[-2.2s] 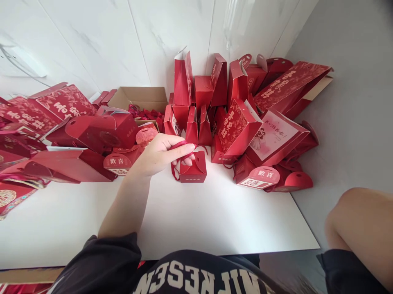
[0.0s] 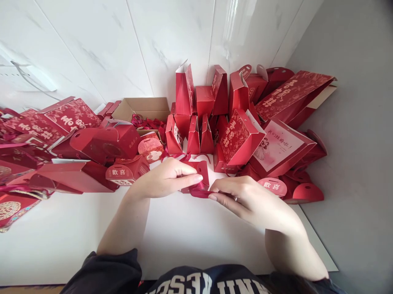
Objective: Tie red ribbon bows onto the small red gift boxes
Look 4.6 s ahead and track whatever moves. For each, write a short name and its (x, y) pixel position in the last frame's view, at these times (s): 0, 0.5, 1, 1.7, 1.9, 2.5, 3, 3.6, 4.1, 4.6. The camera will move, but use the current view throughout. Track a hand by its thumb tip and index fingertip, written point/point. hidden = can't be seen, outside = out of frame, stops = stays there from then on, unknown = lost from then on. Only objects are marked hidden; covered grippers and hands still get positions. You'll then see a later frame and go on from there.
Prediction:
red satin ribbon: (200, 190) (208, 194) (203, 204) (197, 177) (192, 174) (205, 186) (209, 181) (220, 215) (211, 189) (183, 168)
left hand: (202, 180)/(185, 193) (208, 187)/(201, 203) (206, 219)/(203, 234) (179, 139)/(184, 156) (148, 130)/(155, 147) (201, 182)/(202, 196) (194, 174)/(189, 186) (184, 173)/(180, 182) (194, 182)/(188, 191) (122, 135)/(114, 157)
right hand: (214, 196)/(216, 203) (220, 187)/(221, 191) (212, 196)/(215, 200) (240, 200)/(241, 206) (246, 190)/(246, 196) (206, 182)/(194, 165) (218, 192)/(224, 190) (268, 197)/(257, 203) (210, 186)/(216, 190) (238, 199)/(235, 206)

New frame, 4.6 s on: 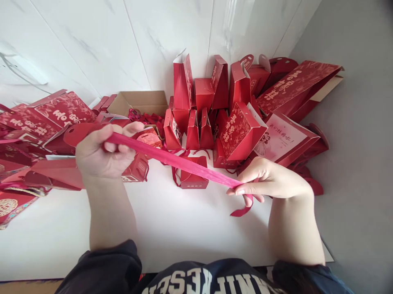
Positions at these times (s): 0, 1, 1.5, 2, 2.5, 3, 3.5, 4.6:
red satin ribbon: (181, 163) (209, 198) (210, 198) (209, 196) (206, 197) (206, 197) (206, 197) (223, 185)
left hand: (114, 128)/(108, 153) (208, 170)/(216, 163) (195, 165)/(195, 169) (197, 171)/(194, 170) (196, 167)/(194, 169) (197, 163)/(196, 168) (196, 163)/(195, 168) (200, 151)/(195, 162)
right hand: (238, 194)/(235, 202) (213, 154)/(206, 157) (212, 157)/(220, 169) (213, 163)/(224, 172) (203, 166)/(210, 176) (204, 166)/(211, 175) (204, 166)/(211, 175) (219, 160)/(213, 166)

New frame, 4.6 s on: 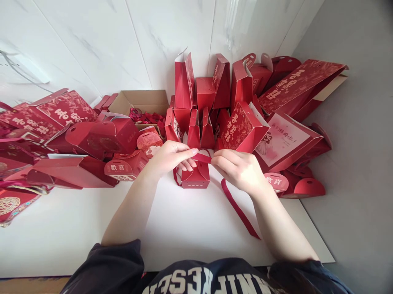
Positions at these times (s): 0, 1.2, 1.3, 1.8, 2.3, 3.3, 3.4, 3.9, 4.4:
small red gift box: (195, 174) (196, 174) (196, 174) (195, 173) (196, 177) (197, 179) stops
red satin ribbon: (224, 185) (231, 182) (231, 182) (232, 185) (212, 181) stops
left hand: (201, 151)/(197, 161) (197, 167)/(198, 162) (198, 168)/(199, 161) (197, 163)/(195, 167) (191, 159)/(190, 164) (190, 161)/(190, 165) (192, 161)/(192, 164) (195, 164)/(198, 163) unknown
right hand: (221, 160)/(214, 165) (217, 169)/(225, 176) (216, 170)/(224, 177) (207, 165)/(211, 172) (200, 163)/(200, 171) (196, 169)/(203, 177) (196, 169)/(203, 176) (198, 170)/(202, 176) (197, 167)/(205, 176)

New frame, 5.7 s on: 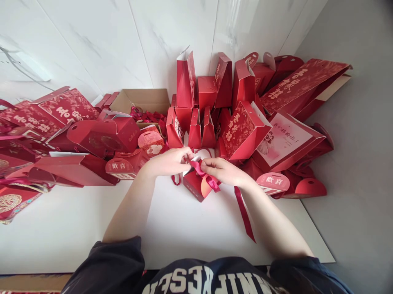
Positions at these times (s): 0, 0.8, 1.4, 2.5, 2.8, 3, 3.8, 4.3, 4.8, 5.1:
small red gift box: (199, 181) (199, 181) (199, 181) (192, 178) (191, 177) (194, 178) (193, 178) (200, 184) (203, 187) (204, 193)
red satin ribbon: (211, 180) (211, 182) (208, 177) (171, 156) (190, 169) (194, 170) (194, 170) (202, 174) (211, 160) (214, 145)
left hand: (192, 169)/(193, 165) (189, 165)/(194, 161) (185, 158)/(184, 161) (140, 137)/(140, 137) unknown
right hand: (201, 168)/(207, 175) (202, 166)/(209, 173) (200, 164)/(210, 173) (207, 186)/(214, 182) (212, 176)/(214, 177) (215, 173)/(211, 171) (206, 168)/(212, 177) (213, 166)/(213, 176) (234, 147)/(215, 156) (240, 143)/(226, 138)

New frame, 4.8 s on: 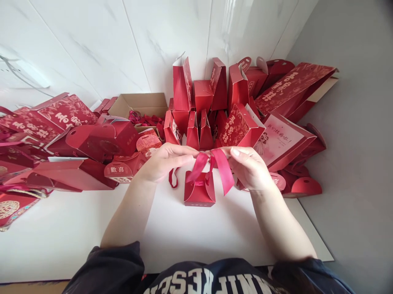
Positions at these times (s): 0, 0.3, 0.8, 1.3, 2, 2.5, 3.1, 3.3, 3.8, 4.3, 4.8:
small red gift box: (200, 189) (201, 194) (209, 196) (207, 188) (206, 189) (206, 192) (206, 194) (207, 194) (207, 194) (209, 195) (211, 196)
red satin ribbon: (208, 162) (209, 147) (215, 148) (217, 150) (216, 154) (215, 159) (221, 159) (220, 159) (207, 171) (203, 169) (212, 181)
left hand: (195, 159)/(201, 159) (200, 155)/(207, 146) (214, 144)/(219, 137) (215, 183)/(217, 165) (211, 193)/(217, 174) (208, 200)/(212, 185) (209, 185)/(205, 179) (209, 180)/(205, 180) (216, 174)/(210, 180) (209, 187)/(212, 190) (214, 184)/(210, 190)
right hand: (229, 149)/(212, 158) (233, 145)/(220, 141) (224, 134)/(221, 133) (223, 134)/(223, 140) (223, 136)/(224, 140) (223, 140)/(221, 145) (228, 144)/(232, 145) (228, 144)/(229, 145) (212, 157)/(207, 151) (196, 143)/(184, 131) (209, 168)/(188, 167)

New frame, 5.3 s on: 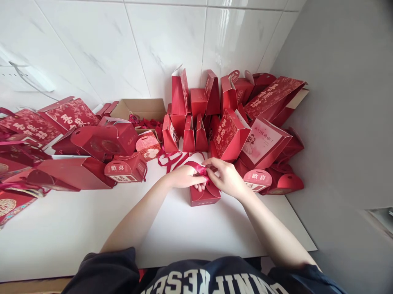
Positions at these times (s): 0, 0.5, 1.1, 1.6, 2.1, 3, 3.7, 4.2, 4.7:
red satin ribbon: (200, 170) (198, 173) (218, 175) (209, 175) (205, 176) (206, 176) (204, 176) (207, 176) (209, 179)
left hand: (207, 180)/(205, 187) (211, 180)/(205, 185) (208, 171)/(209, 185) (209, 173)/(208, 185) (210, 173)/(207, 186) (209, 172)/(206, 177) (207, 177)/(204, 181) (208, 176)/(204, 180) (211, 177)/(208, 179)
right hand: (209, 170)/(203, 167) (207, 161)/(207, 165) (242, 163)/(238, 172) (239, 182)/(255, 168) (215, 176)/(213, 175) (216, 176)/(211, 179) (210, 177)/(207, 176) (213, 178)/(218, 181) (215, 181)/(217, 182)

